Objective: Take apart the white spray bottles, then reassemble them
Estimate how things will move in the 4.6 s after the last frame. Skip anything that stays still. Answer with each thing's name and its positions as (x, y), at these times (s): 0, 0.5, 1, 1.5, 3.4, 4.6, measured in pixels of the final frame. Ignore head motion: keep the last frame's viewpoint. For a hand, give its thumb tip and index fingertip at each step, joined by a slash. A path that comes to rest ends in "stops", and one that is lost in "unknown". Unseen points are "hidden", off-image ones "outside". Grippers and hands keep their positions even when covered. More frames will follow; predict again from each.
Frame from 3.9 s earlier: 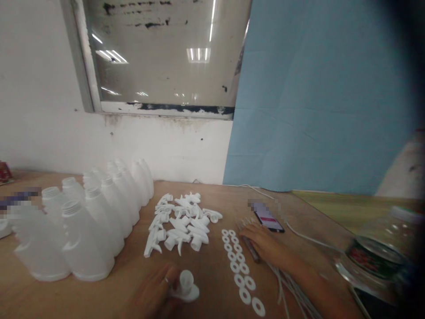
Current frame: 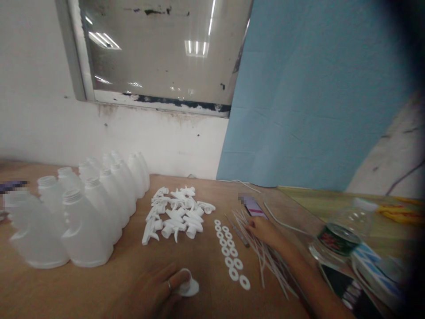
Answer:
white trigger spray head: (188, 284) (185, 280) (185, 278) (185, 278) (250, 222) (249, 205)
white plastic bottle: (86, 234) (86, 234) (86, 234) (86, 234) hidden (120, 247)
thin translucent dip tube: hidden (265, 202) (247, 203) (196, 210) (201, 197) (207, 231)
left hand: (179, 292)/(192, 281) (173, 293)/(179, 272) (175, 290)/(179, 272) (175, 291)/(180, 276) unknown
right hand: (247, 224)/(251, 230) (260, 203)/(260, 194) (225, 206)/(223, 207) (188, 248)/(192, 260) (235, 229)/(240, 211) (242, 213)/(238, 210)

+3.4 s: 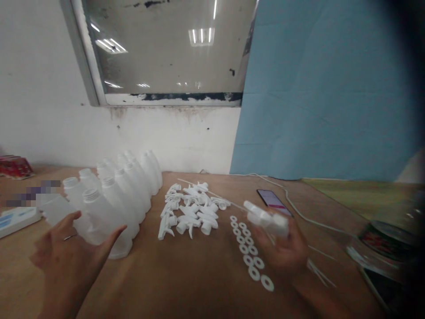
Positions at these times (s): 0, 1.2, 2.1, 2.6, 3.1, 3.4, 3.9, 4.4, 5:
white trigger spray head: (271, 221) (273, 201) (238, 237) (231, 237) (232, 240) (234, 240) (229, 241) (221, 256) (222, 260)
white plastic bottle: hidden (138, 242) (165, 259) (167, 260) (167, 260) (168, 260) (163, 261) (153, 265) (155, 257)
thin translucent dip tube: (214, 194) (222, 230) hidden hidden hidden hidden hidden hidden hidden
right hand: (253, 228)/(258, 208) (261, 210)/(256, 207) (219, 256)/(218, 234) (214, 245)/(218, 234) (213, 251)/(218, 232) (214, 250)/(218, 231) (210, 248)/(211, 237) (202, 272)/(205, 248) (204, 274)/(205, 252)

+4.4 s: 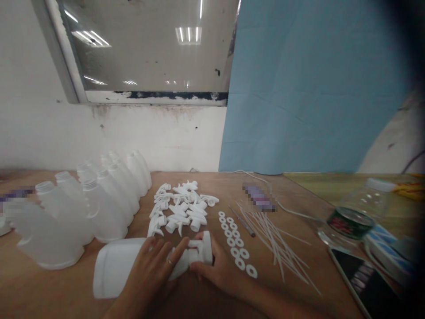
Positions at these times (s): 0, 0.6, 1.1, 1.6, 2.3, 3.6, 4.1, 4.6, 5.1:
white trigger spray head: (203, 249) (204, 252) (223, 201) (244, 150) hidden (222, 142) stops
white trigger spray head: (197, 221) (197, 221) (197, 221) (197, 221) (197, 221) (190, 264) stops
white plastic bottle: (141, 266) (142, 257) (175, 244) (223, 174) hidden (217, 165) stops
white ring gasket: (252, 271) (252, 271) (252, 271) (252, 271) (252, 271) (250, 271) (219, 299) (199, 250) (189, 256)
left hand: (173, 264)/(186, 239) (178, 262)/(186, 243) (161, 266)/(160, 247) (165, 260)/(173, 238) (162, 256)/(171, 244) (174, 274)/(185, 259) (170, 270)/(181, 254) (170, 274)/(184, 259) (168, 277)/(184, 262)
right hand: (191, 267)/(194, 244) (193, 269)/(194, 247) (224, 216)/(220, 205) (217, 178)/(220, 169) unknown

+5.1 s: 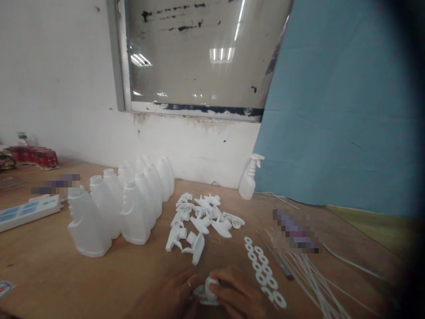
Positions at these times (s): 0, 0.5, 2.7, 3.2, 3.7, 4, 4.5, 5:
thin translucent dip tube: hidden hidden hidden (330, 256) (338, 244) (249, 232) (221, 230) (219, 234)
left hand: (188, 302)/(206, 289) (198, 312)/(212, 288) (189, 305)/(207, 293) (191, 305)/(207, 293) (188, 306)/(206, 279) (191, 307)/(204, 287) stops
right hand: (225, 298)/(209, 290) (216, 308)/(207, 292) (283, 252)/(285, 260) (290, 231)/(291, 228) (299, 216)/(295, 209) (229, 248)/(226, 263) (211, 258)/(215, 276) (209, 263)/(212, 280)

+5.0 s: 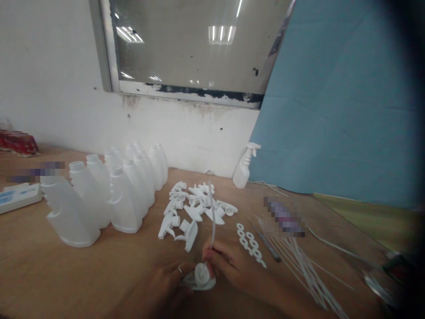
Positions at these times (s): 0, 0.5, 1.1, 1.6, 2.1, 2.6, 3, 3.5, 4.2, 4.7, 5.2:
white trigger spray head: (202, 277) (200, 279) (200, 273) (217, 294) (309, 214) (300, 206) (296, 207) (250, 240) (243, 248) (242, 250) (243, 258)
white plastic bottle: (124, 204) (124, 204) (124, 204) (124, 204) (127, 203) (158, 225) (158, 232) (175, 256) (177, 263) stops
thin translucent dip tube: (213, 222) (210, 229) (185, 213) (220, 234) (254, 217) (246, 216) (242, 219) (232, 243) hidden hidden hidden
left hand: (184, 291)/(199, 271) (184, 289)/(198, 276) (188, 289)/(191, 275) (175, 252)/(174, 236) (139, 203)/(111, 185) (158, 231)/(160, 207) (159, 238)/(172, 215) (183, 269)/(198, 240) (178, 270)/(204, 248) (182, 273)/(204, 248) (185, 275)/(203, 250)
right hand: (202, 250)/(205, 266) (198, 269)/(203, 277) (217, 273)/(204, 251) (224, 306)/(213, 268) (307, 221)/(284, 212) (308, 206)/(288, 207) (302, 209)/(281, 209) (253, 240)/(244, 238) (231, 250)/(229, 251) (228, 257)/(228, 253) (227, 261)/(228, 260)

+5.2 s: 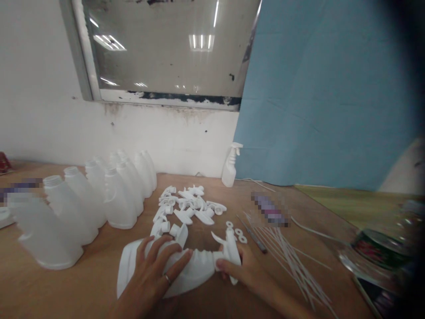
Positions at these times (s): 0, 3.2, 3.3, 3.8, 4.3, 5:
white trigger spray head: (236, 148) (255, 190) (257, 176) (237, 153) (235, 147) (234, 148)
white plastic bottle: (166, 270) (197, 236) (205, 217) (226, 179) (224, 170) (229, 173)
right hand: (214, 260)/(217, 259) (205, 239)/(203, 223) (211, 215)/(212, 201) (224, 182)/(230, 174) (221, 173)/(225, 170) (222, 217)/(213, 213)

